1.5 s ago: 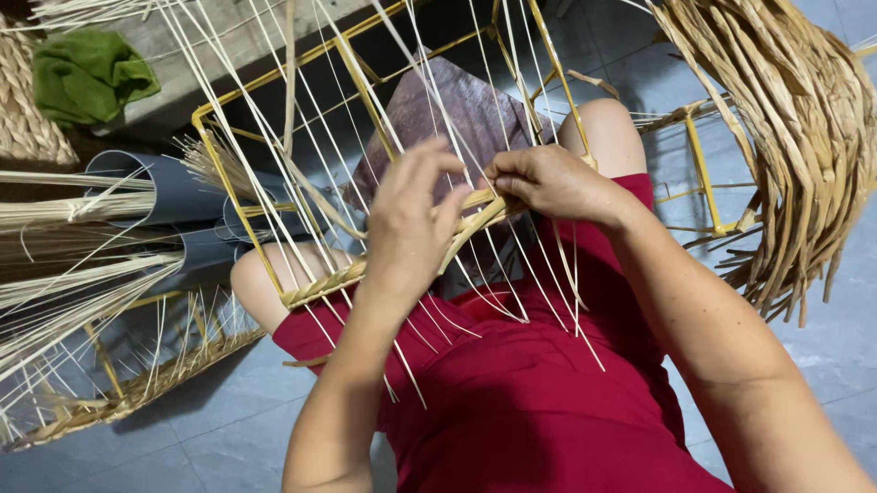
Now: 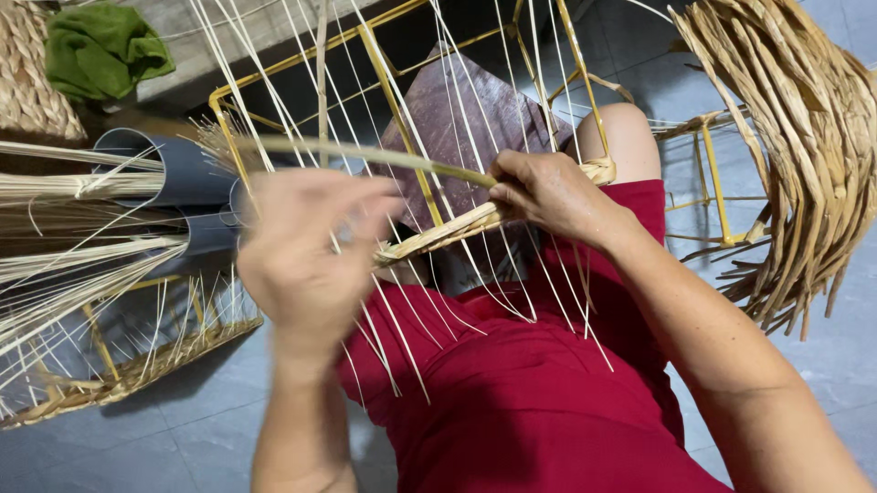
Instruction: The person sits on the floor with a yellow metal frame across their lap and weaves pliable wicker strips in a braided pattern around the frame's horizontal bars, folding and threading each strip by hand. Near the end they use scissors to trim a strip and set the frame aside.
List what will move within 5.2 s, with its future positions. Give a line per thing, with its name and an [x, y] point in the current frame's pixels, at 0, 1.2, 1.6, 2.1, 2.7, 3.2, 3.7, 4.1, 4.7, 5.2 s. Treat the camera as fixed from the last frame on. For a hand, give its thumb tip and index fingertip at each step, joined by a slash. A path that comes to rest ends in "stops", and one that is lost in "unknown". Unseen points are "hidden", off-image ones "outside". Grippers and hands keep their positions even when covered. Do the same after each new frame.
tan water hyacinth strip: [363, 153] [316, 228] [438, 229] [338, 272] [282, 297] [228, 257] [336, 276] [383, 281] [421, 261] [350, 329]
left hand: [407, 202]/[393, 184] [444, 186]/[424, 137] [429, 245]/[418, 249] [470, 269]/[462, 213] [359, 287]/[350, 268] [432, 248]/[408, 237] [452, 141]/[462, 153] [377, 150]/[425, 153] [413, 242]/[410, 231] [463, 247]/[458, 211]
right hand: [490, 193]/[500, 183] [490, 188]/[481, 184] [485, 180]/[494, 174] [492, 165]/[493, 146] [487, 224]/[469, 196] [472, 200]/[481, 191] [487, 179]/[487, 175] [471, 186]/[481, 186] [468, 191]/[475, 189] [481, 171]/[473, 162]

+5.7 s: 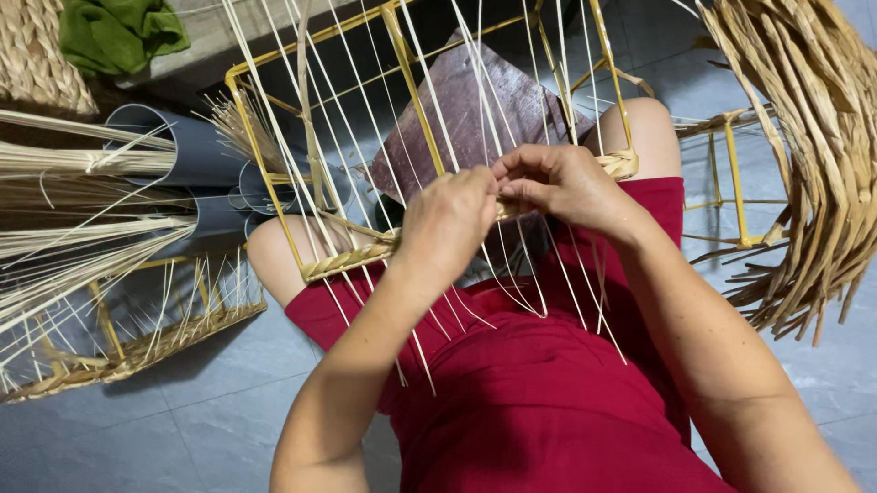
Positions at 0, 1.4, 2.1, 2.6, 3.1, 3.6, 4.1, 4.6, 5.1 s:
left hand: [491, 198]/[485, 190] [481, 198]/[470, 196] [439, 214]/[437, 191] [465, 169]/[470, 164] [451, 185]/[449, 140] [411, 259]/[404, 253] [414, 267]/[397, 215] [440, 216]/[423, 201] [434, 183]/[433, 157]
right hand: [505, 185]/[492, 178] [490, 192]/[488, 177] [475, 209]/[468, 191] [485, 181]/[489, 170] [474, 193]/[475, 189] [472, 187]/[484, 181] [475, 177]/[478, 163] [455, 215]/[448, 192] [468, 176]/[474, 151]

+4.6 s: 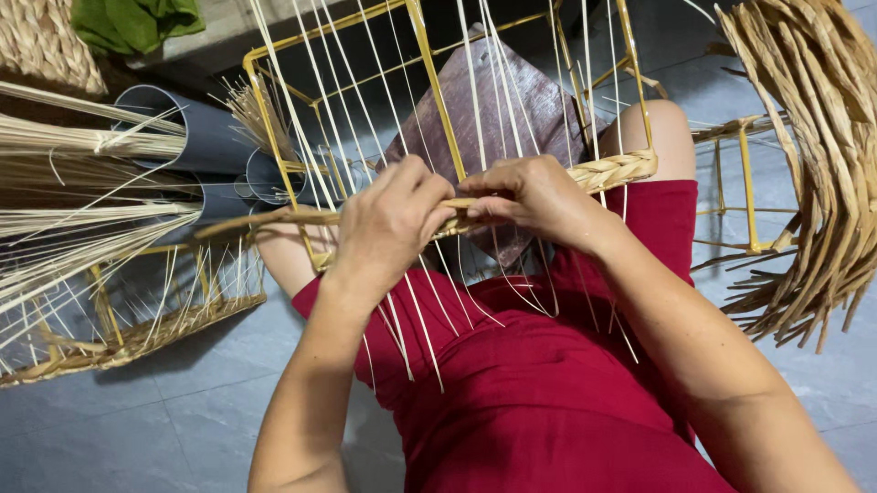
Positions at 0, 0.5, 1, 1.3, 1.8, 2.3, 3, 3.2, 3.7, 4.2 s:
left hand: [459, 208]/[443, 191] [451, 175]/[451, 149] [451, 141]/[436, 118] [437, 170]/[429, 144] [323, 259]/[323, 254] [410, 243]/[414, 222] [469, 162]/[476, 158] [471, 166]/[474, 154] [461, 158]/[459, 168] [498, 173]/[494, 148]
right hand: [472, 208]/[465, 186] [485, 171]/[492, 145] [473, 191]/[478, 179] [476, 177]/[478, 175] [575, 152]/[563, 143] [551, 132]/[533, 117] [426, 0]/[399, 22] outside/[406, 16] [418, 15]/[418, 51] [692, 43]/[678, 33]

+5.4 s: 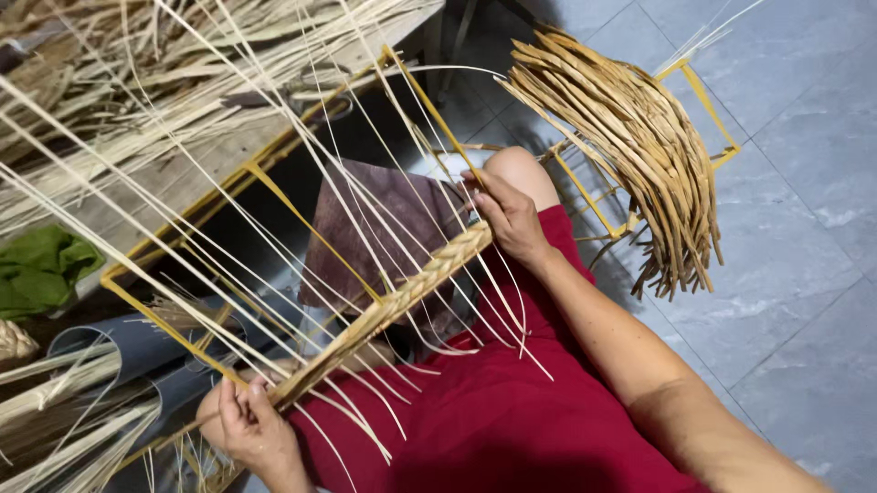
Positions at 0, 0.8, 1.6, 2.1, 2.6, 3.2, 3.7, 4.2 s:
yellow metal basket frame with ribs and braid: [318, 236] [323, 218] [309, 224] [309, 224] [300, 222] [306, 224] [314, 219] [326, 213]
long tan water hyacinth strip: hidden hidden [596, 151] [284, 362] [235, 426] outside [270, 440] [271, 430]
left hand: [252, 389]/[228, 376] [252, 379]/[231, 365] [361, 322]/[361, 297] [104, 440]/[146, 402] outside [334, 333]/[333, 326] [359, 301]/[354, 300] [365, 289]/[358, 291]
right hand: [476, 197]/[466, 174] [627, 125]/[626, 116] [652, 189]/[641, 178] [500, 302]/[483, 301] [355, 338]/[337, 325] [376, 339]/[357, 338] [381, 274]/[377, 263] [387, 276]/[386, 263]

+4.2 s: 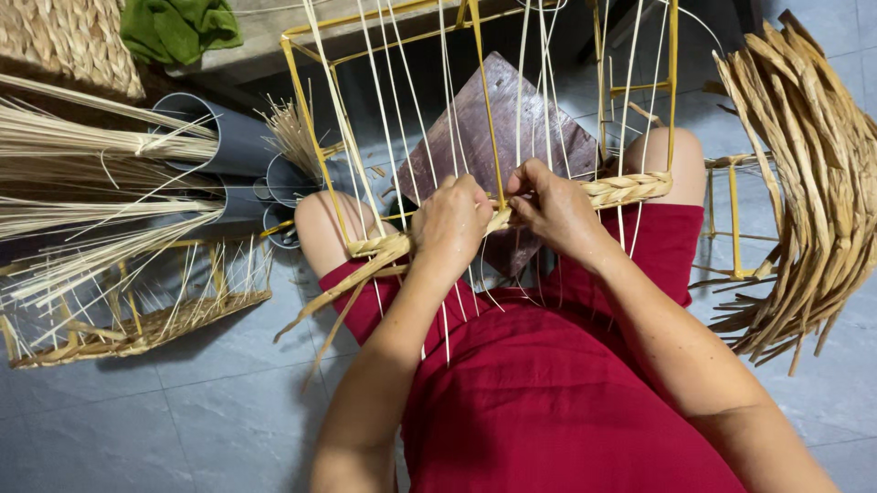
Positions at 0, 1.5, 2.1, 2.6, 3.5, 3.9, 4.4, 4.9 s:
long tan water hyacinth strip: [343, 285] [329, 256] [325, 294] [330, 299] [332, 277] [321, 275] [360, 151] [369, 86]
left hand: [487, 201]/[478, 200] [410, 230]/[409, 221] [460, 180]/[473, 199] [476, 181]/[481, 192] [465, 261]/[460, 215] [454, 231]/[448, 216] [456, 201]/[450, 202] [423, 141]/[441, 163]
right hand: [513, 200]/[520, 187] [487, 219]/[476, 191] [485, 200]/[495, 192] [497, 191]/[498, 186] [481, 192]/[491, 180] [494, 190]/[489, 178] [466, 202]/[474, 193] [475, 191]/[482, 189]

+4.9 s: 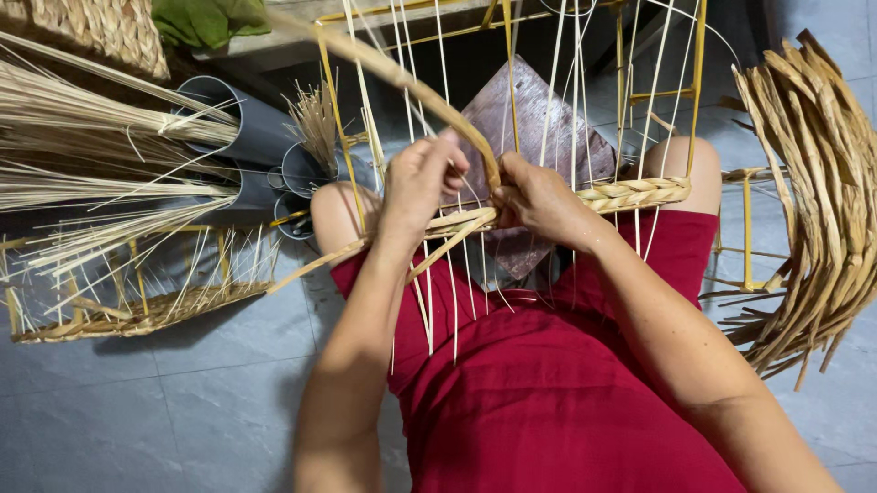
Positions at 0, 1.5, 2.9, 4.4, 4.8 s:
long tan water hyacinth strip: [397, 79] [355, 250] [330, 129] [325, 226] [291, 223]
left hand: [448, 137]/[463, 160] [463, 257]/[440, 224] [427, 163]/[453, 187] [436, 248]/[427, 226] [417, 214]/[411, 203]
right hand: [494, 189]/[502, 187] [485, 184]/[484, 171] [472, 191]/[476, 190] [463, 202]/[451, 190] [441, 222]/[440, 203]

